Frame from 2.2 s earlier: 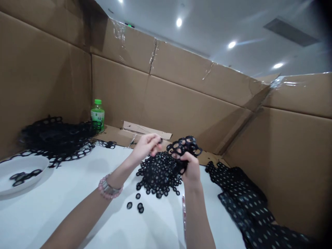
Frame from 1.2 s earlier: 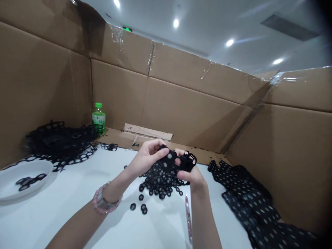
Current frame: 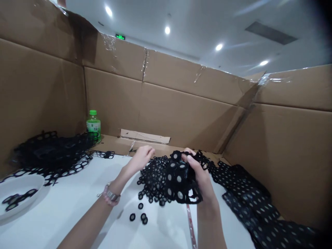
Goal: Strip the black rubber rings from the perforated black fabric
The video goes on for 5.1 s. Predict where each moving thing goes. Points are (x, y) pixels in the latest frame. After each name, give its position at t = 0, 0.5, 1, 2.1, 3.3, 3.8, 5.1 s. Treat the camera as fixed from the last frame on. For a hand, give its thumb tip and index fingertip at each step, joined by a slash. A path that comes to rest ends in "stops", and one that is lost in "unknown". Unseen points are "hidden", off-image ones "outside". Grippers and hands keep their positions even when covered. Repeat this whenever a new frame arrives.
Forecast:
black perforated rubber sheet: (182, 178) (175, 172) (174, 166) (174, 163) (158, 200) (155, 199) (158, 198)
left hand: (154, 149)/(153, 155) (159, 147)/(167, 157) (164, 153)/(161, 147) (162, 156)/(162, 159) (150, 182)/(153, 179) (145, 182)/(146, 190) (148, 183)/(147, 189)
right hand: (187, 155)/(188, 166) (177, 163)/(181, 163) (169, 163)/(171, 157) (176, 163)/(180, 158) (157, 201)/(162, 190) (156, 199)/(160, 191) (154, 196)/(159, 186)

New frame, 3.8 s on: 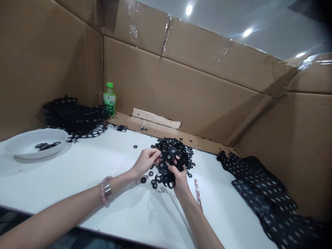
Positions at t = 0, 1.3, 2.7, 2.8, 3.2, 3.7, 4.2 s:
black perforated rubber sheet: (168, 166) (171, 165) (170, 162) (170, 163) (171, 164) (171, 168) (162, 180)
left hand: (159, 150)/(159, 158) (161, 152)/(160, 158) (162, 155)/(160, 149) (166, 162)/(165, 157) (167, 164)/(165, 166) (155, 151)/(153, 156) (163, 155)/(164, 165)
right hand: (170, 165)/(173, 159) (168, 162)/(173, 155) (167, 163)/(172, 161) (168, 164)/(173, 162) (167, 165)/(173, 161) (170, 167)/(173, 166) (167, 164)/(166, 169)

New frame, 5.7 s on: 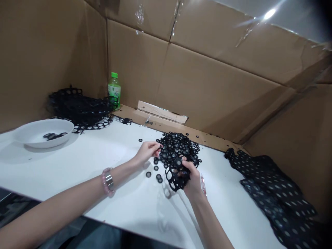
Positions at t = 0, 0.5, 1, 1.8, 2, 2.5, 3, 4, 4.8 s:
black perforated rubber sheet: (177, 173) (172, 175) (181, 171) (189, 162) (175, 150) (133, 105) (74, 104) (77, 107) (77, 107)
black perforated rubber sheet: hidden hidden hidden hidden hidden hidden (279, 190) (318, 180) (305, 187)
few loose black rubber rings: (156, 176) (156, 176) (156, 176) (156, 176) (156, 176) (156, 176) (156, 176) (163, 175) (167, 169)
left hand: (165, 147)/(166, 151) (173, 161)/(172, 158) (157, 139)/(159, 145) (192, 141)/(192, 148) (170, 120)/(169, 120) (126, 60)/(124, 65) (81, 76)/(70, 76) (164, 174)/(174, 161) (159, 153)/(157, 133)
right hand: (182, 161)/(181, 163) (175, 160)/(177, 159) (182, 157)/(182, 159) (204, 152)/(196, 144) (189, 159)/(185, 148) (188, 157)/(186, 150) (257, 167)/(256, 162) outside unknown

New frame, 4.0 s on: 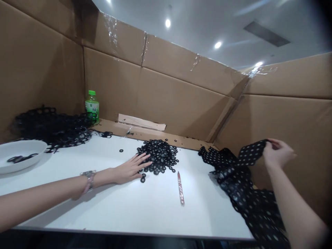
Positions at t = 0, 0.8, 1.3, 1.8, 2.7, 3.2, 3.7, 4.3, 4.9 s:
black perforated rubber sheet: (248, 158) (227, 160) (195, 164) (135, 211) (131, 208) (131, 206) (128, 207) (126, 204) (127, 203)
pink pointed metal tool: (181, 188) (181, 188) (181, 188) (181, 188) (181, 188) (187, 194) (160, 183) (124, 168) (120, 174)
few loose black rubber rings: (143, 178) (146, 172) (146, 172) hidden hidden hidden hidden hidden hidden
left hand: (143, 176)/(152, 163) (138, 159)/(136, 141) (143, 153)/(143, 141) unknown

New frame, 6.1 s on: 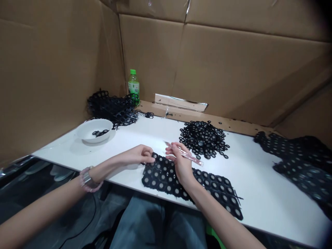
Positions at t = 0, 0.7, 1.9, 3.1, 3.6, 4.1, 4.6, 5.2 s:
pink pointed metal tool: (184, 153) (178, 164) (181, 163) (178, 165) (174, 166) (189, 156) (189, 156) (185, 157)
left hand: (156, 160)/(150, 161) (153, 163)/(152, 152) (152, 172)/(151, 159) (147, 179)/(144, 165) (148, 177)/(142, 162) (149, 171)/(147, 163) (163, 162)/(160, 161) (162, 160)/(156, 164)
right hand: (173, 145)/(173, 147) (160, 160)/(166, 165) (159, 160)/(167, 164) (157, 168)/(164, 172) (153, 174)/(160, 175) (167, 158)/(175, 160) (170, 154)/(175, 158) (167, 157)/(172, 160)

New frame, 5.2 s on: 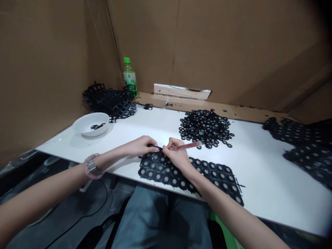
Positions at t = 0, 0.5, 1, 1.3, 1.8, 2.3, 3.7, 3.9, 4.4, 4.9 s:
pink pointed metal tool: (184, 147) (189, 147) (182, 148) (183, 148) (181, 149) (183, 151) (180, 154) (178, 155) (176, 160) (195, 145)
left hand: (160, 150)/(154, 155) (158, 158)/(155, 155) (156, 157)/(149, 157) (157, 156)/(149, 156) (158, 156)/(152, 158) (154, 165)/(156, 152) (151, 175)/(153, 155) (150, 175)/(154, 155) (153, 173)/(154, 152) (156, 153)/(154, 145)
right hand: (165, 148)/(170, 151) (167, 148)/(173, 150) (162, 153)/(168, 156) (163, 153)/(169, 156) (162, 153)/(167, 156) (161, 159)/(167, 161) (158, 166)/(165, 167) (159, 167)/(165, 167) (154, 169)/(162, 172) (173, 147)/(180, 149)

